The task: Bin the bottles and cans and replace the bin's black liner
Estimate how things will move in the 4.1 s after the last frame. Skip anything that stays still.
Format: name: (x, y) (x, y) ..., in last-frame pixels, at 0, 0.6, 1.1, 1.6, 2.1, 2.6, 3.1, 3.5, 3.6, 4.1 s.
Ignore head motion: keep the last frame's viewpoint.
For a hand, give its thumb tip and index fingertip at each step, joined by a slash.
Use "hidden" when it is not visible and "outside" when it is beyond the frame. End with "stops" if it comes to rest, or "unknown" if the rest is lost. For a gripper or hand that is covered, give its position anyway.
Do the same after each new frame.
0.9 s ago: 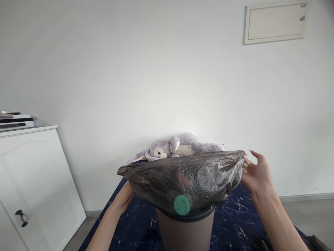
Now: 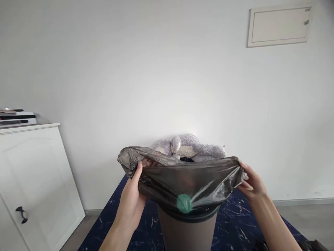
filled black trash bag: (184, 183) (184, 186) (182, 186) (185, 192) (198, 206) (196, 209) (200, 207) (193, 206) (189, 207) (187, 210)
left hand: (143, 162)/(150, 159) (139, 168)/(139, 181) (139, 169)/(141, 184) (137, 162)/(138, 185) (166, 191)/(176, 209) (172, 192)/(187, 199) (176, 200)/(191, 194) (172, 191)/(185, 192) (175, 195)/(189, 210) (177, 195)/(197, 201)
right hand: (237, 164)/(234, 168) (222, 168)/(224, 174) (216, 168)/(203, 169) (228, 146)/(227, 158) (201, 167)/(198, 189) (192, 179)/(197, 204) (197, 167)/(197, 192) (193, 175)/(194, 191) (187, 186)/(190, 203) (190, 205)/(183, 209)

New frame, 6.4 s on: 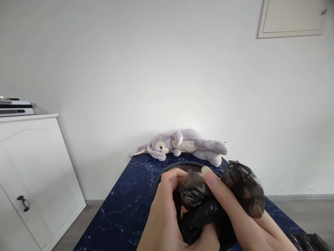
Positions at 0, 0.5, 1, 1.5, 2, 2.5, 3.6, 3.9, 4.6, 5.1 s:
filled black trash bag: (206, 206) (212, 203) (206, 211) (200, 211) (190, 213) (188, 204) (192, 211) (188, 205) (192, 204) (190, 210)
left hand: (199, 217)/(192, 177) (196, 206)/(211, 232) (186, 183)/(186, 206) (175, 181)/(183, 178) (186, 176)/(187, 166) (173, 165)/(165, 152) (187, 179)/(190, 169) (174, 166)/(177, 165) (170, 158)/(175, 160) (183, 172)/(187, 163)
right hand: (203, 226)/(200, 175) (214, 176)/(195, 184) (223, 200)/(196, 203) (219, 187)/(180, 166) (216, 193)/(173, 167) (218, 204)/(180, 190) (209, 202)/(182, 198) (222, 206)/(190, 202) (205, 191)/(202, 198) (191, 196)/(187, 200)

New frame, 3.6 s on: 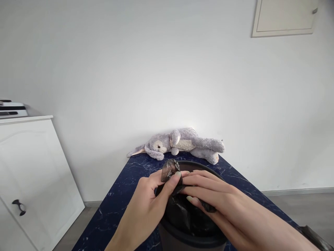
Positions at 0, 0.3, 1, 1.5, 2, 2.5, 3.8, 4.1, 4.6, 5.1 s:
filled black trash bag: (185, 209) (182, 203) (186, 202) (184, 208) (189, 195) (192, 179) (257, 115) (265, 136) (243, 180) (241, 186)
left hand: (181, 178)/(185, 168) (169, 165)/(172, 164) (164, 157)/(170, 159) (176, 170)/(182, 162) (154, 159)/(166, 154) (164, 176)/(167, 159) (173, 173)/(167, 158) (165, 178)/(168, 159) (159, 177)/(166, 159) (149, 174)/(160, 159)
right hand: (202, 199)/(176, 196) (214, 203)/(184, 200) (198, 188)/(195, 196) (185, 194)/(181, 199) (185, 165)/(190, 172) (185, 154)/(191, 160) (322, 63)/(323, 71) (290, 108)/(296, 112) (253, 163)/(251, 162) (221, 185)/(220, 185)

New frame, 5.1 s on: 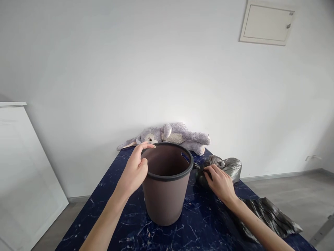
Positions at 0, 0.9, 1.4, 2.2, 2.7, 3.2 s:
filled black trash bag: (222, 171) (222, 179) stops
empty black bin liner: (269, 218) (269, 218) (269, 218) (269, 218) (265, 211) (260, 209)
left hand: (145, 160)/(154, 148) (164, 159)/(175, 161) outside (180, 250)/outside (180, 247)/outside (181, 246)/outside
right hand: (206, 171)/(205, 171) (209, 218)/(203, 221) (212, 221)/(207, 226) (249, 250)/(243, 229) (253, 241)/(260, 224) (262, 244)/(266, 223)

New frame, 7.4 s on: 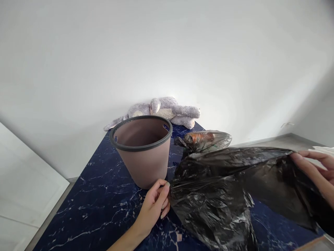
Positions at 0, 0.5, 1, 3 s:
empty black bin liner: (235, 192) (241, 200) (246, 189) hidden
left hand: (170, 184)/(171, 193) (185, 203)/(183, 203) (170, 192)/(172, 189) unknown

